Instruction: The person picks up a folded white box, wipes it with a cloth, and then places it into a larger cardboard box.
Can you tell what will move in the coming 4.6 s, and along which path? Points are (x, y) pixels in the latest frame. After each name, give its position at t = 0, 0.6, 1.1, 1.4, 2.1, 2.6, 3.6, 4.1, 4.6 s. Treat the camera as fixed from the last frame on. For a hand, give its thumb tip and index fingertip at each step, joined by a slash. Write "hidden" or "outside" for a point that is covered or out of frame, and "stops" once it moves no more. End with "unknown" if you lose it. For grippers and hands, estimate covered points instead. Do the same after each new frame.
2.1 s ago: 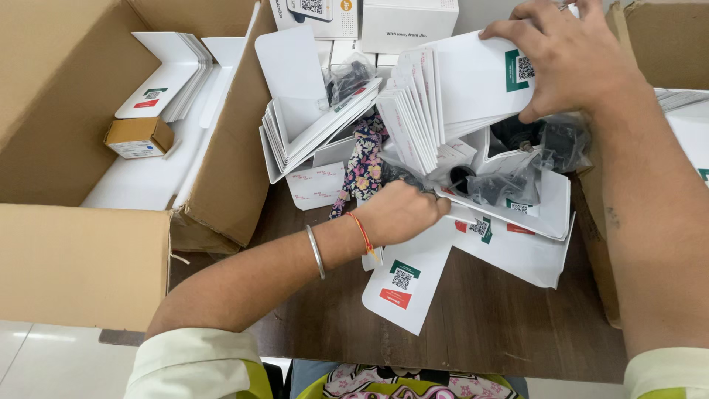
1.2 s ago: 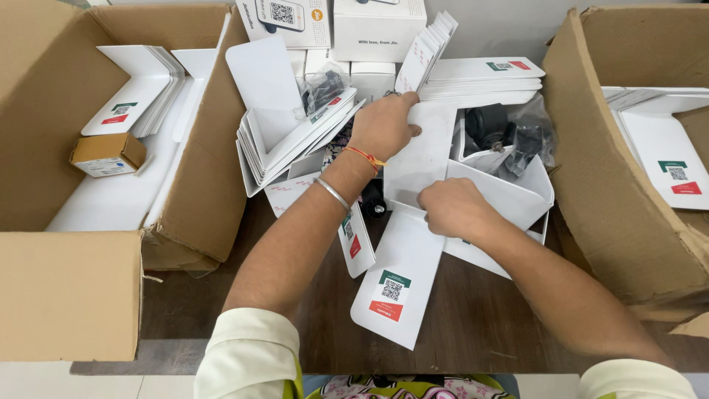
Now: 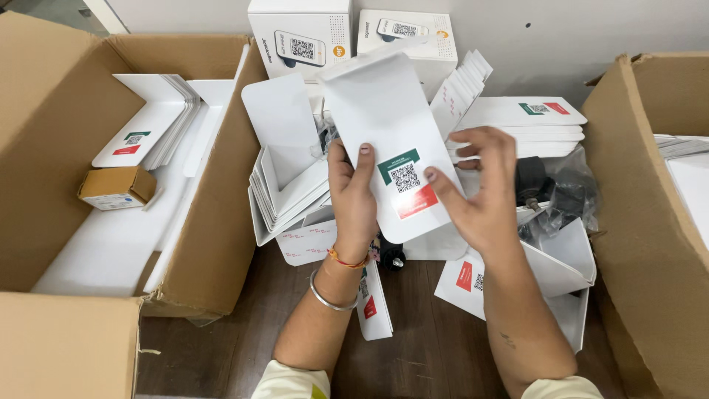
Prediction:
white folded QR stand: (388, 144) (353, 163) (339, 167) (338, 165) (639, 72) outside outside stops
white folded QR stand: (434, 242) (434, 242) (434, 242) (434, 242) (434, 242) (434, 242) (434, 242) (434, 242) (452, 221)
left hand: (364, 143)/(365, 133) (293, 145)/(328, 115) (273, 146)/(317, 109) (273, 150)/(312, 101) (469, 16)/outside outside outside/(699, 89) (576, 120)/(560, 112) (502, 175)/(457, 168)
right hand: (427, 175)/(460, 130) (404, 237)/(412, 147) (397, 246)/(398, 163) (389, 249)/(384, 161) (580, 194)/(576, 29) outside (655, 233)/(661, 191) (622, 163)/(655, 132) (493, 202)/(505, 176)

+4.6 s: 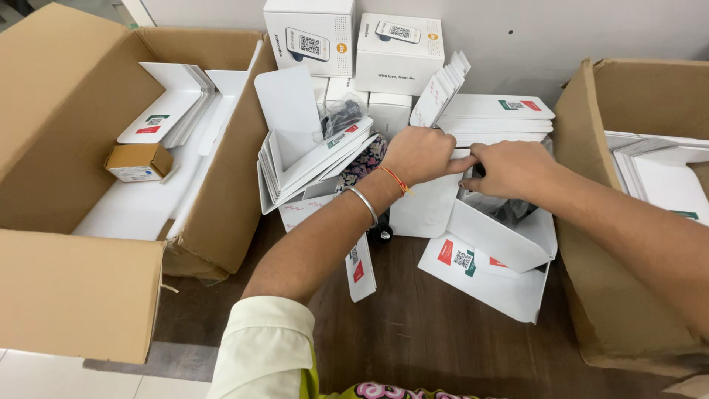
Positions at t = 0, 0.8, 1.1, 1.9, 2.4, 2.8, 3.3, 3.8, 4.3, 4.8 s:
white folded QR stand: (427, 199) (444, 138) (518, 83) outside (619, 204) (606, 206) (606, 202) (608, 207) hidden hidden
left hand: (473, 164)/(436, 158) (428, 51)/(413, 92) (495, 54)/(520, 88) (691, 118)/(678, 114) (617, 166)/(604, 164) (622, 174)/(606, 169) (619, 169)/(609, 166) (687, 104)/(684, 105) (448, 93)/(448, 93) (352, 113)/(362, 112)
right hand: (465, 189)/(477, 167) (467, 160)/(480, 95) (455, 161)/(462, 131) (685, 234)/outside (581, 245)/(619, 216) (582, 271)/(599, 222) (596, 255)/(591, 229) (615, 201)/(620, 177) (560, 192)/(581, 159) (368, 198)/(389, 198)

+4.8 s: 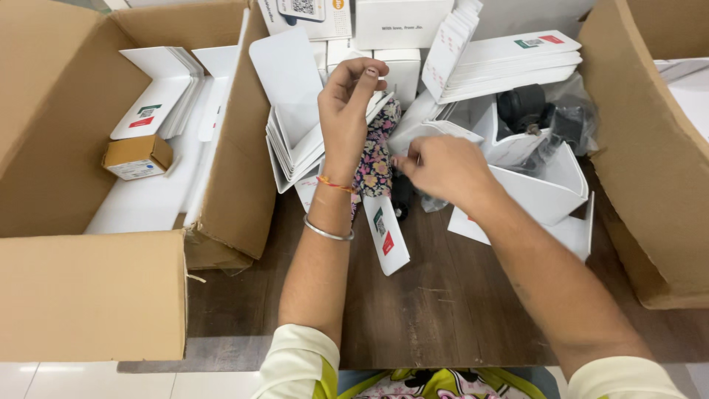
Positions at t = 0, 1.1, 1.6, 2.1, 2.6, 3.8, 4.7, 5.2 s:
white folded QR stand: (384, 233) (442, 200) (445, 156) (443, 174) (443, 193) (462, 68) (396, 107) (395, 124)
wide white folded QR stand: hidden hidden hidden hidden hidden hidden (363, 82) (359, 99)
floral cloth: (374, 155) (407, 140) (413, 108) (398, 121) (422, 104) (436, 139) stops
left hand: (371, 73)/(380, 71) (412, 133)/(408, 117) (403, 113)/(413, 101) (382, 104)/(382, 92) (424, 118)/(430, 101) (383, 98)/(360, 64) (354, 95)/(408, 86) (334, 96)/(381, 76)
right hand: (394, 165)/(415, 163) (423, 147)/(423, 132) (438, 111)/(454, 76) (437, 126)/(442, 85) (449, 117)/(444, 97) (490, 83)/(486, 76) (402, 196)/(418, 105) (420, 207)/(423, 113)

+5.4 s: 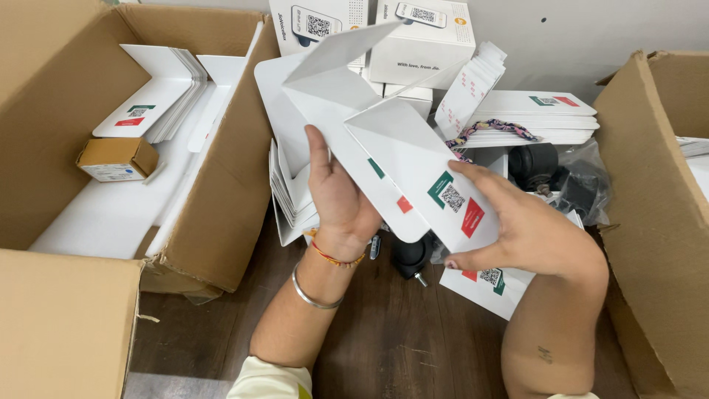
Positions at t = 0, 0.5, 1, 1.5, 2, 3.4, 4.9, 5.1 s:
white folded QR stand: (427, 177) (499, 88) (664, 54) (693, 225) (634, 222) hidden hidden hidden
wide white folded QR stand: (354, 144) (340, 141) (359, 149) (469, 148) (551, 156) (196, 132) (240, 99) (238, 98)
left hand: (309, 130)/(369, 109) (270, 135)/(326, 94) (297, 143)/(328, 102) (416, 132)/(426, 92) (511, 130)/(505, 95) (184, 135)/(202, 121) (232, 138)/(228, 135) (222, 134)/(222, 135)
right hand: (454, 265)/(454, 162) (485, 173)/(539, 94) (655, 115)/outside (708, 278)/outside (638, 235)/(674, 228) (265, 182)/(234, 148) (233, 160)/(235, 160) (229, 159)/(231, 159)

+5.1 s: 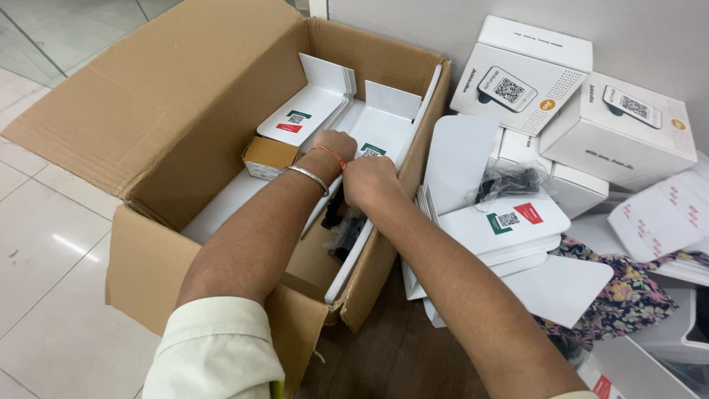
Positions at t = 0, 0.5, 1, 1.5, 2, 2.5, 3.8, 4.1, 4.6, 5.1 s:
wide white folded QR stand: (382, 133) (381, 158) stops
white folded QR stand: (460, 161) (460, 161) (474, 213) (494, 188) (476, 135) (624, 229) outside outside outside outside
left hand: (346, 156)/(343, 155) (381, 117)/(377, 110) (444, 231)/(443, 191) (482, 185)/(458, 183) (440, 93)/(436, 116) (600, 170)/(594, 191) outside outside outside outside
right hand: (359, 191)/(359, 190) (453, 152)/(448, 109) (531, 209)/(525, 199) (555, 154)/(553, 152) (540, 145)/(530, 131) (652, 198)/outside outside outside outside outside

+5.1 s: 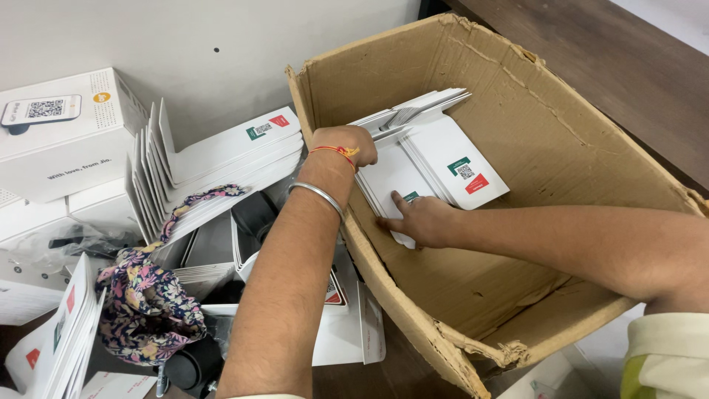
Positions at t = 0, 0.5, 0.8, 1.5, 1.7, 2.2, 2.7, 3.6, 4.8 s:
nested bundle of white QR stands: (64, 327) (64, 327) (64, 327) (64, 327) (64, 327) (71, 316) (115, 295) (18, 319) outside
left hand: (369, 158)/(357, 168) (367, 157)/(358, 167) (378, 115)/(371, 116) (75, 178)/(128, 194) outside outside (115, 320)/(73, 267) outside outside
right hand: (417, 250)/(378, 223) (407, 226)/(379, 208) (413, 197)/(405, 175) (314, 310)/(307, 225) (218, 326)/(217, 243) (123, 338)/(68, 263) (149, 317)/(99, 275) (100, 378)/(32, 276) outside

